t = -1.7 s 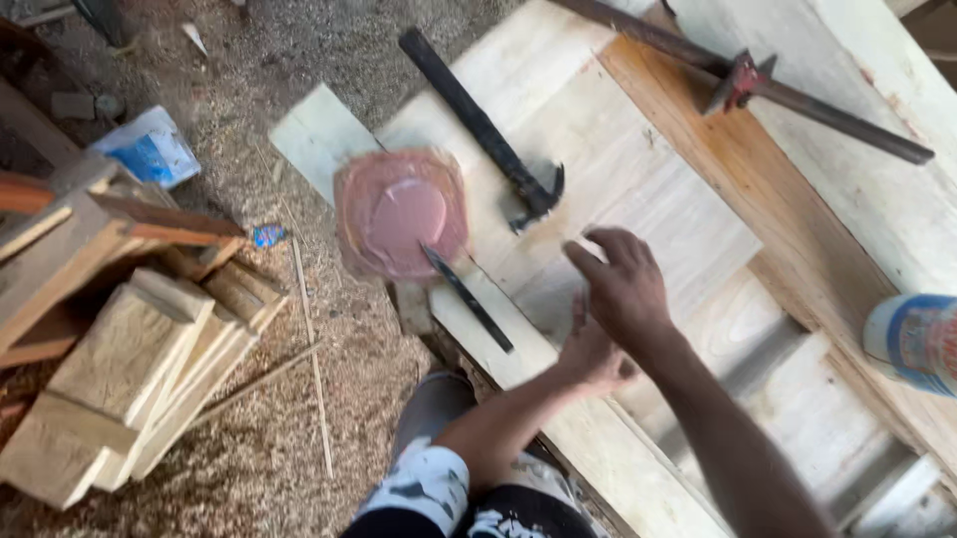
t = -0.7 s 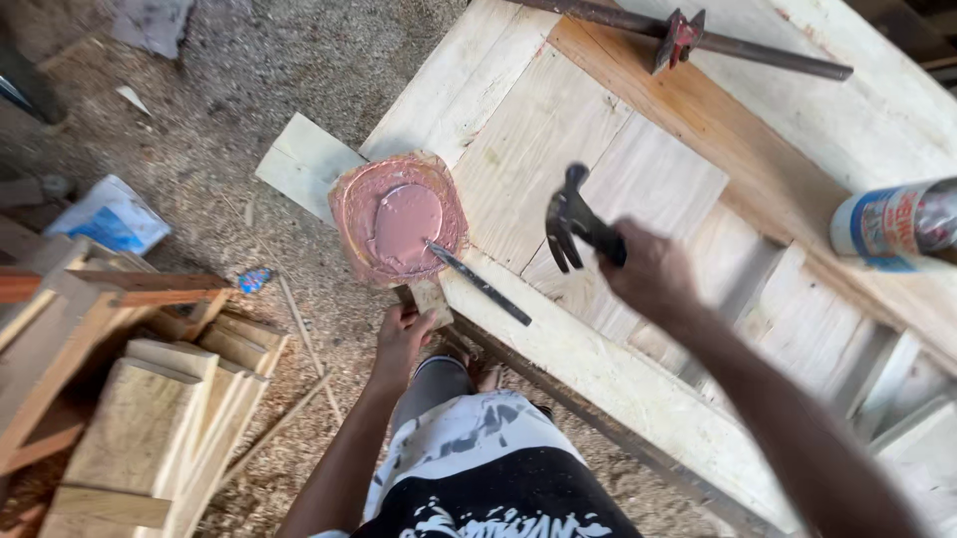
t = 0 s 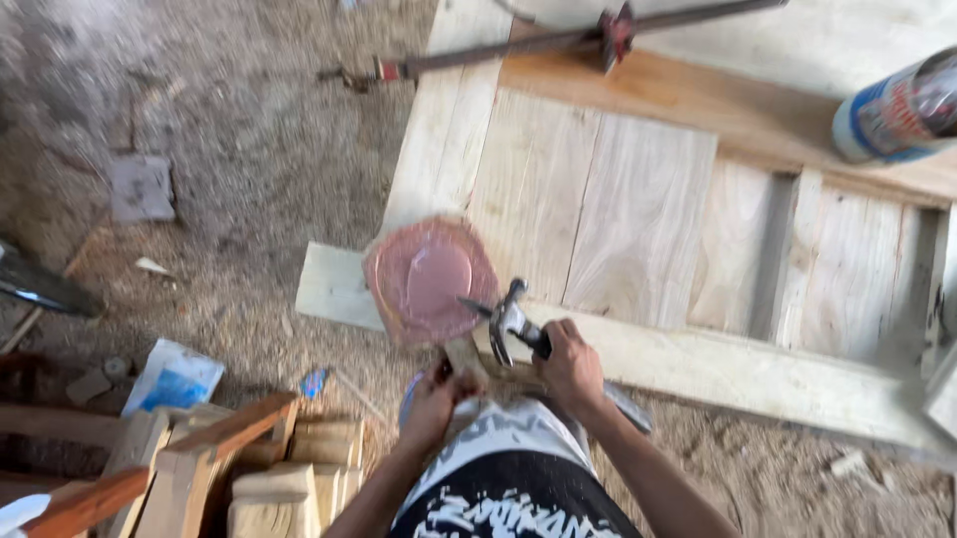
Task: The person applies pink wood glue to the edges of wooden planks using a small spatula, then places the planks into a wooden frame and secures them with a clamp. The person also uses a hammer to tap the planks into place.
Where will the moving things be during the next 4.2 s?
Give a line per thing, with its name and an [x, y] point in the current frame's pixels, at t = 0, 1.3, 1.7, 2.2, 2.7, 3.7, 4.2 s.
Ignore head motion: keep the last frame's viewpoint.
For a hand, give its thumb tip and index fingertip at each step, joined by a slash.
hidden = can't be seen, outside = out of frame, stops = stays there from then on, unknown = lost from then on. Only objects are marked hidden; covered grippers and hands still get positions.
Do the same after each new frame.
black claw hammer: [543, 345] [704, 440] [735, 401] [687, 379] [760, 171] [752, 157] [738, 163]
left hand: [463, 377]/[457, 356] [649, 295]/[661, 261] [668, 278]/[683, 235] [669, 274]/[688, 230] [671, 274]/[684, 228] [679, 262]/[688, 216] [669, 265]/[683, 219]
right hand: [537, 359]/[545, 340] [681, 422]/[682, 417] [702, 402]/[709, 406] [664, 386]/[674, 391] [722, 196]/[742, 196] [714, 167]/[730, 167] [708, 176]/[725, 176]

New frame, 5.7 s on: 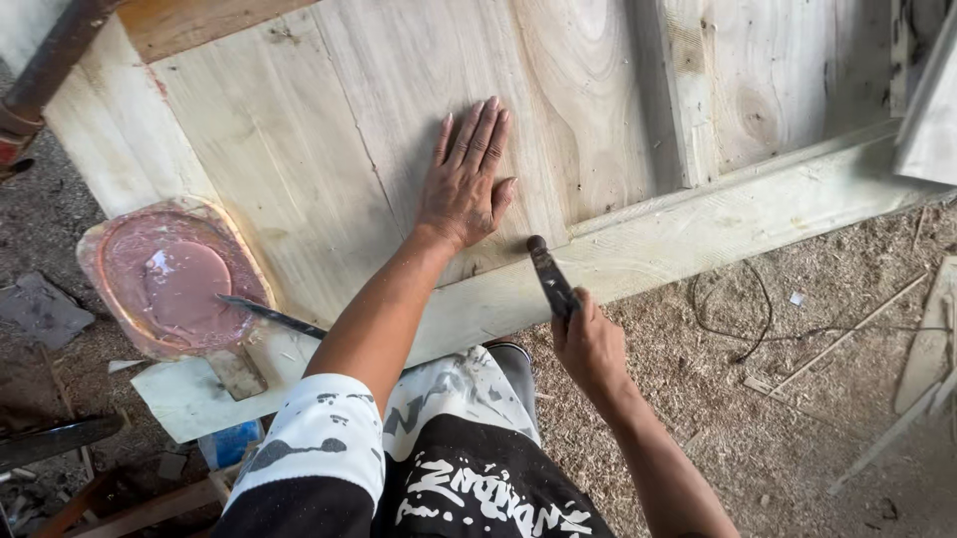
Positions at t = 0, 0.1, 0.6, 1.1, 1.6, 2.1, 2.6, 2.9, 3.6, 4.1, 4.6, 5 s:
black claw hammer: [565, 303] [573, 292] [581, 285] [508, 50] [494, 20] [483, 12] [567, 108] [612, 281] [587, 287] [581, 260] [699, 275] [771, 248]
left hand: [510, 182]/[499, 114] [508, 175]/[496, 105] [505, 170]/[481, 99] [506, 186]/[473, 112] [503, 171]/[470, 93] [506, 175]/[475, 103] [490, 165]/[477, 111] [487, 166]/[474, 107] [491, 189]/[466, 139] [463, 182]/[446, 141] [438, 347]/[443, 342] [332, 453]/[344, 448]
right hand: [562, 306]/[576, 303] [559, 298]/[578, 292] [563, 280]/[583, 261] [493, 54]/[521, 29] [477, 11]/outside [478, 27]/outside [550, 118]/[564, 80] [599, 280]/[609, 262] [560, 307]/[578, 292] [559, 286]/[575, 266] [674, 298]/[698, 289] [757, 263]/[799, 250]

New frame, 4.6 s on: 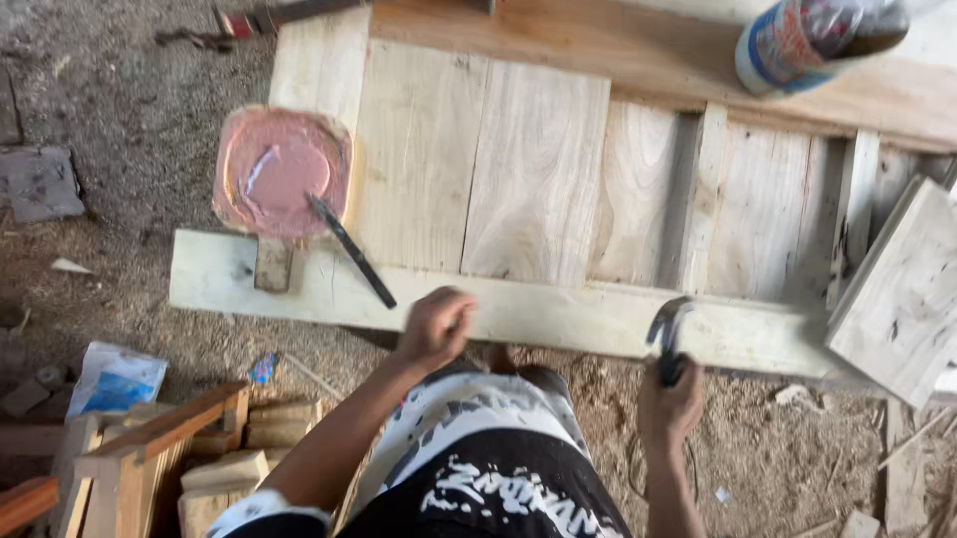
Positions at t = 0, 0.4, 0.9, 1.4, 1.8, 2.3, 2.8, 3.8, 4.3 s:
black claw hammer: [670, 366] [728, 376] [738, 373] stops
pink glue tray with wooden handle: [284, 175] [284, 175] [284, 175] [277, 171] [359, 159] [653, 45] outside [687, 18] [687, 18]
black-handled knife spatula: [351, 250] [351, 250] [351, 250] [341, 241] [422, 232] [706, 181] [727, 61] [733, 95] [733, 95]
pipe clamp with red jaws: [314, 7] [314, 7] [314, 7] [314, 7] [314, 7] [314, 7] [314, 7] [314, 7] outside
left hand: [464, 305]/[468, 305] [297, 379]/[307, 383] [272, 301]/[237, 290] [284, 253]/[243, 241] [355, 246]/[317, 222] [629, 109]/[611, 63] [689, 66]/[674, 23] [305, 284]/[303, 286] [174, 57]/[163, 39]
right hand: [652, 362]/[672, 363] [718, 370]/[751, 370] [638, 336]/[643, 328] [359, 280]/[376, 266] [447, 268]/[457, 257] [697, 225]/[708, 218] [729, 104]/[737, 96] [684, 96]/[689, 96] [445, 19]/[447, 29]

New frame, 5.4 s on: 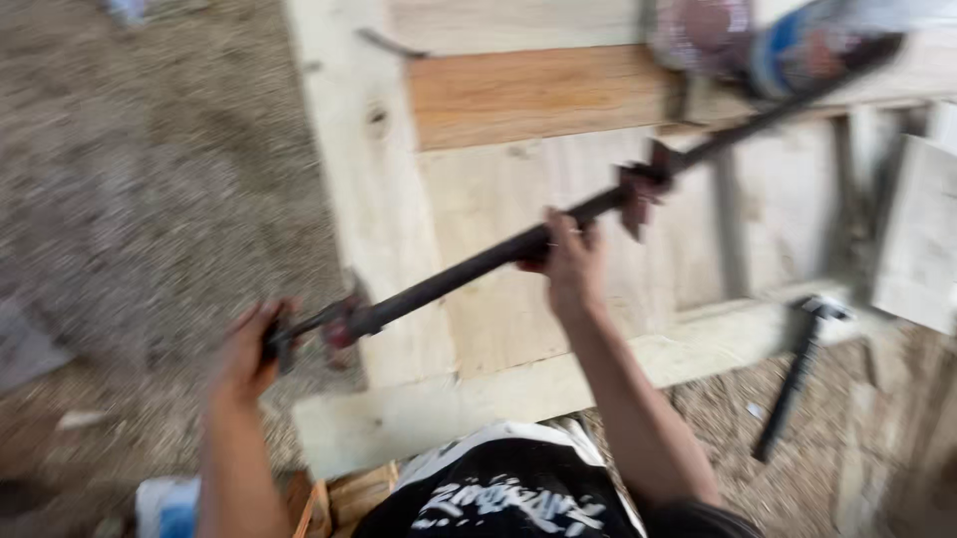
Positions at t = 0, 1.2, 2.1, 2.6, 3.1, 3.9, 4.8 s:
pipe clamp with red jaws: [576, 218] [591, 379] [572, 340] [579, 337] [591, 371] [627, 393] [599, 308]
left hand: [267, 307]/[286, 311] [559, 451]/[551, 436] [564, 392]/[573, 379] [565, 379]/[565, 369] [586, 433]/[568, 415] [625, 458]/[607, 434] [586, 363]/[562, 347]
right hand: [550, 210]/[556, 218] [746, 454]/[757, 440] [710, 328]/[724, 301] [726, 312]/[732, 284] [723, 351]/[732, 327] [786, 385]/[787, 364] [772, 296]/[792, 300]

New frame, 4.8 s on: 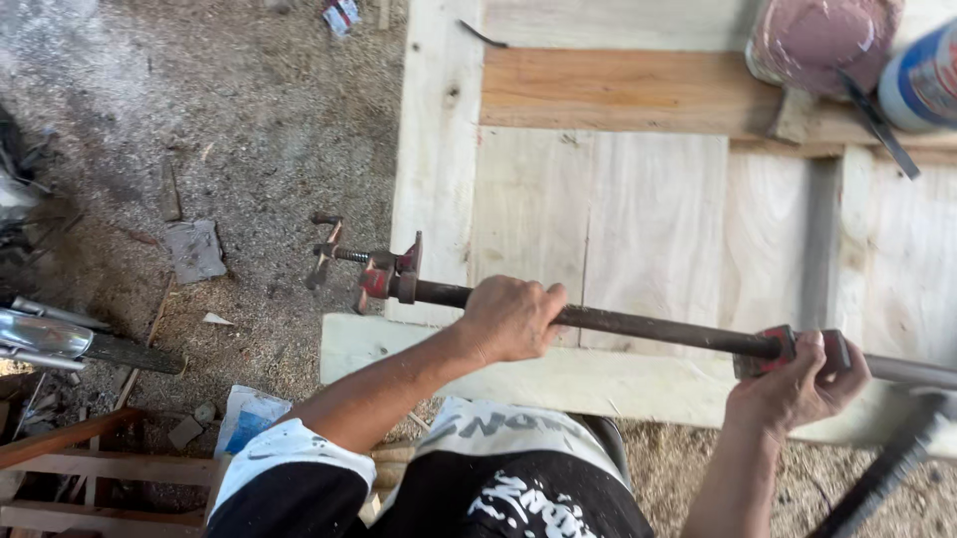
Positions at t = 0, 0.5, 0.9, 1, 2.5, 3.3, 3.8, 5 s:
pipe clamp with red jaws: [636, 326] [564, 270] [534, 256] [529, 250] [520, 234] [569, 247] [563, 252] [562, 253]
left hand: [561, 333]/[542, 310] [524, 278]/[516, 263] [516, 263]/[509, 245] [518, 260]/[513, 237] [515, 244]/[507, 231] [512, 255]/[506, 235] [510, 257]/[504, 242] [507, 262]/[498, 241]
right hand: [813, 333]/[840, 344] [821, 266]/[840, 271] [769, 242]/[787, 252] [758, 233]/[774, 243] [755, 215]/[770, 225] [744, 227]/[764, 236] stops

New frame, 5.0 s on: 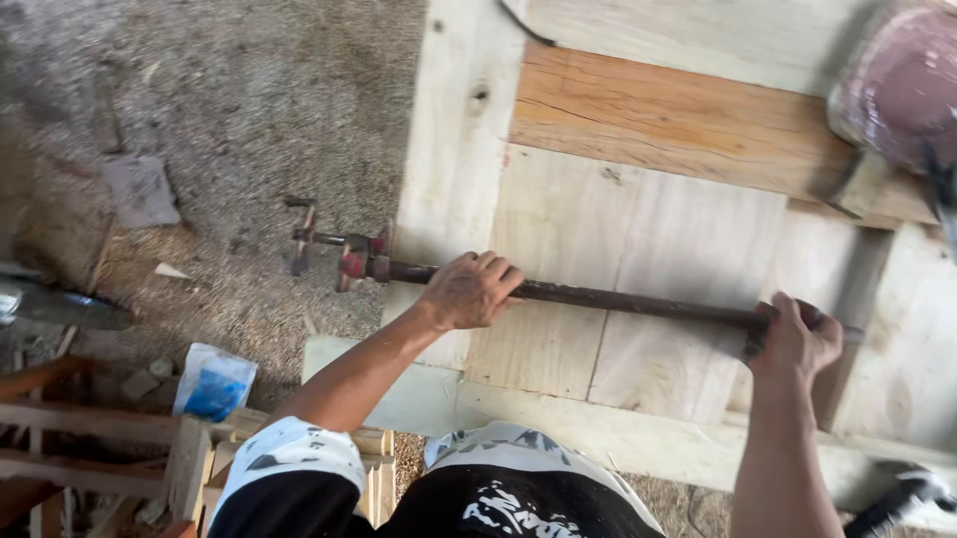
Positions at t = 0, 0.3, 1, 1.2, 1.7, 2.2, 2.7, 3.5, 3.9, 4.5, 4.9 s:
pipe clamp with red jaws: [576, 294] [568, 299] [524, 288] [523, 284] [524, 283] [522, 281] [555, 289] [525, 288] [535, 283] [526, 287] [498, 275]
left hand: [516, 304]/[509, 278] [514, 308]/[506, 282] [513, 297]/[502, 273] [516, 294]/[499, 273] [504, 295]/[499, 272] [502, 292]/[500, 268] [484, 292]/[488, 266] [468, 286]/[477, 264] [469, 284]/[486, 261] [461, 272]/[480, 268] [418, 302]/[462, 306]
right hand: [781, 292]/[800, 303] [779, 294]/[799, 305] [790, 299]/[803, 307] [788, 295]/[802, 308] [776, 292]/[788, 306] [813, 304]/[792, 307] [833, 348]/[822, 341] [453, 457]/[458, 445] [400, 489]/[407, 479] [239, 425]/[248, 420] [219, 252]/[243, 258]

